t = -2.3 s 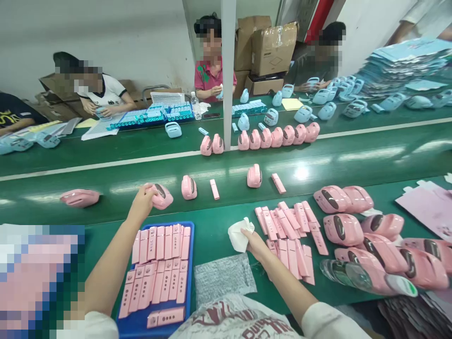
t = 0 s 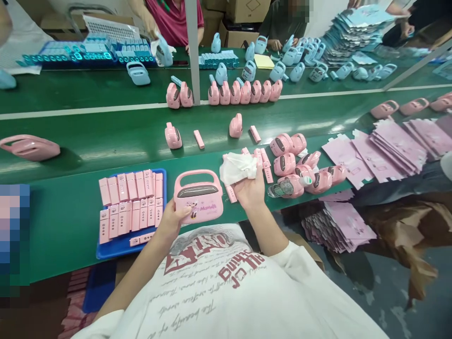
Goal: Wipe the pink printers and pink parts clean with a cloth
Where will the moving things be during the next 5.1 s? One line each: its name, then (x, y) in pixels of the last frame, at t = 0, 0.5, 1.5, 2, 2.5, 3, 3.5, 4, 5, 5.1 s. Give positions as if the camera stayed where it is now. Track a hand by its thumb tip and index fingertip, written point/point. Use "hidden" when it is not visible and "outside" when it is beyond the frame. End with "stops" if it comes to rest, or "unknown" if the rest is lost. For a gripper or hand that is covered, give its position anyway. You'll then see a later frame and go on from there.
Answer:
white cloth: (237, 169) (221, 188) (218, 162) (184, 206) (215, 170) (206, 186) (215, 187) (225, 191) (228, 196) (227, 196)
pink printer with handle: (198, 199) (204, 216) (195, 178) (189, 177) (192, 184) (202, 202) (177, 173) (142, 145) (168, 148) (168, 148)
pink printer with handle: (30, 148) (30, 148) (30, 148) (30, 148) (30, 148) (30, 148) (30, 148) (30, 148) (99, 140) (103, 140)
left hand: (191, 208)/(193, 193) (200, 234)/(195, 197) (179, 174)/(195, 175) (172, 178)/(192, 184) (186, 189)/(184, 179) (200, 207)/(192, 194) (177, 170)/(170, 174) (138, 139)/(136, 143) (105, 133)/(99, 138) (110, 133)/(104, 138)
right hand: (261, 162)/(235, 155) (229, 200)/(216, 184) (218, 181)/(208, 166) (193, 214)/(182, 213) (214, 180)/(207, 170) (206, 188)/(204, 191) (212, 192)/(214, 191) (224, 195)/(221, 188) (230, 196)/(232, 191) (230, 196)/(231, 191)

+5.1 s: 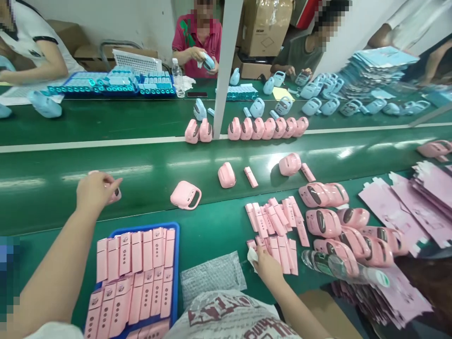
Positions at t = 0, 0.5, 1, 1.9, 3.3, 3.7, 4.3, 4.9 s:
white cloth: (252, 257) (251, 261) (247, 258) (230, 225) (241, 280) (231, 333) (254, 253) (238, 305)
pink printer with handle: (185, 196) (185, 196) (192, 191) (175, 181) outside stops
pink printer with handle: (112, 193) (211, 254) (208, 264) (208, 264) hidden (234, 264) (237, 295) (231, 299)
flat pink plastic part: (252, 246) (255, 251) (252, 249) (208, 193) stops
left hand: (121, 182)/(114, 187) (211, 275)/(217, 274) (193, 211)/(204, 199) (176, 185)/(166, 175) unknown
right hand: (256, 259)/(256, 250) (260, 267)/(257, 249) (256, 264)/(251, 243) (228, 228)/(226, 222) (241, 301)/(230, 271) outside/(229, 314) (266, 271)/(252, 261) (257, 330)/(238, 306)

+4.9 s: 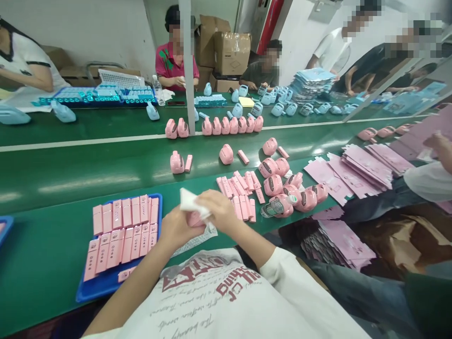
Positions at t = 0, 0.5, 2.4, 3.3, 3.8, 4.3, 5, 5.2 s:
white cloth: (192, 202) (222, 182) (178, 231) (222, 188) (201, 194) (175, 218) (230, 224) (228, 223)
pink printer with handle: (195, 218) (200, 208) (198, 193) (203, 208) (196, 216) (184, 203) (179, 213) (181, 211)
left hand: (200, 225)/(196, 209) (202, 223)/(185, 187) (181, 190)/(203, 200) (198, 214)/(193, 194) (188, 196)/(192, 193) (191, 197)/(192, 195) (184, 214)/(184, 211) (180, 221)/(184, 216)
right hand: (202, 210)/(194, 207) (223, 181)/(217, 192) (194, 229)/(183, 224) (212, 189)/(204, 191) (208, 195)/(202, 200) (192, 233)/(186, 228) (231, 220)/(232, 216) (231, 219)/(233, 212)

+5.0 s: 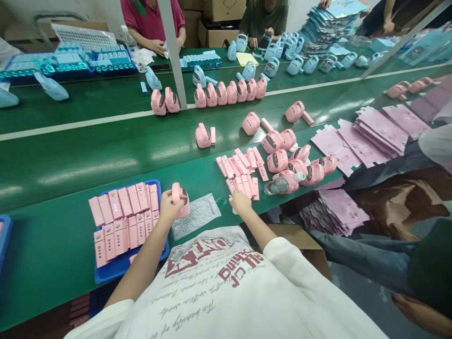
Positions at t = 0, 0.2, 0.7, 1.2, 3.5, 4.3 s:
white cloth: (232, 203) (229, 203) (228, 206) (229, 215) (224, 212) (230, 178)
pink printer with handle: (177, 201) (180, 197) (176, 200) (161, 176) (161, 147) (161, 147)
flat pink plastic part: (231, 187) (231, 187) (223, 191) (218, 195) (180, 144) (180, 144)
flat pink plastic part: hidden hidden hidden hidden (146, 201) (189, 202)
left hand: (183, 200)/(184, 197) (181, 206)/(185, 201) (180, 209)/(176, 211) (159, 174)/(158, 176) (154, 202)/(149, 202) (202, 205)/(196, 201)
right hand: (233, 200)/(234, 196) (232, 199)/(235, 191) (229, 200)/(230, 196) (223, 204)/(225, 201) (222, 209)/(222, 207) (236, 172)/(229, 176)

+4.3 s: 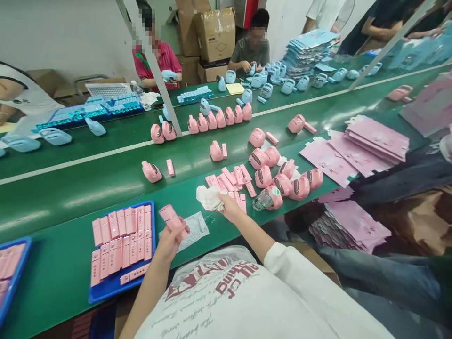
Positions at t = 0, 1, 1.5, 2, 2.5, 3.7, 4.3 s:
white cloth: (209, 198) (157, 204) (161, 198) (182, 207) (210, 227) (193, 200) (205, 220)
left hand: (185, 224)/(182, 220) (161, 205)/(164, 207) (168, 211)/(170, 200) (173, 212)/(171, 216) (206, 228)/(206, 223) (180, 200)/(176, 198) (191, 235)/(186, 236)
right hand: (214, 192)/(209, 195) (182, 201)/(179, 203) (175, 211)/(180, 196) (202, 202)/(199, 208) (200, 203)/(199, 209) (219, 183)/(219, 189) (224, 221)/(225, 226)

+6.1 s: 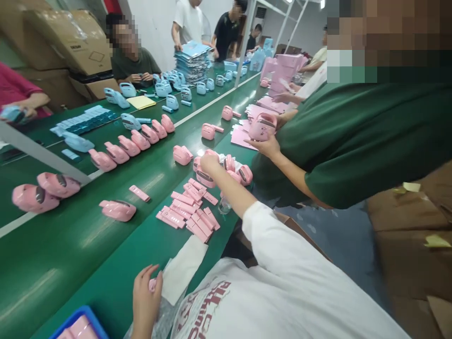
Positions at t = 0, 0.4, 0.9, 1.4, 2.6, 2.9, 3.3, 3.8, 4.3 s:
pink printer with handle: hidden (178, 204) (161, 229) (161, 225) (166, 238) (170, 227) (198, 198) (214, 180) (214, 180)
left hand: (160, 273)/(158, 267) (186, 242)/(144, 214) (159, 252)/(130, 221) (119, 238)/(151, 212) unknown

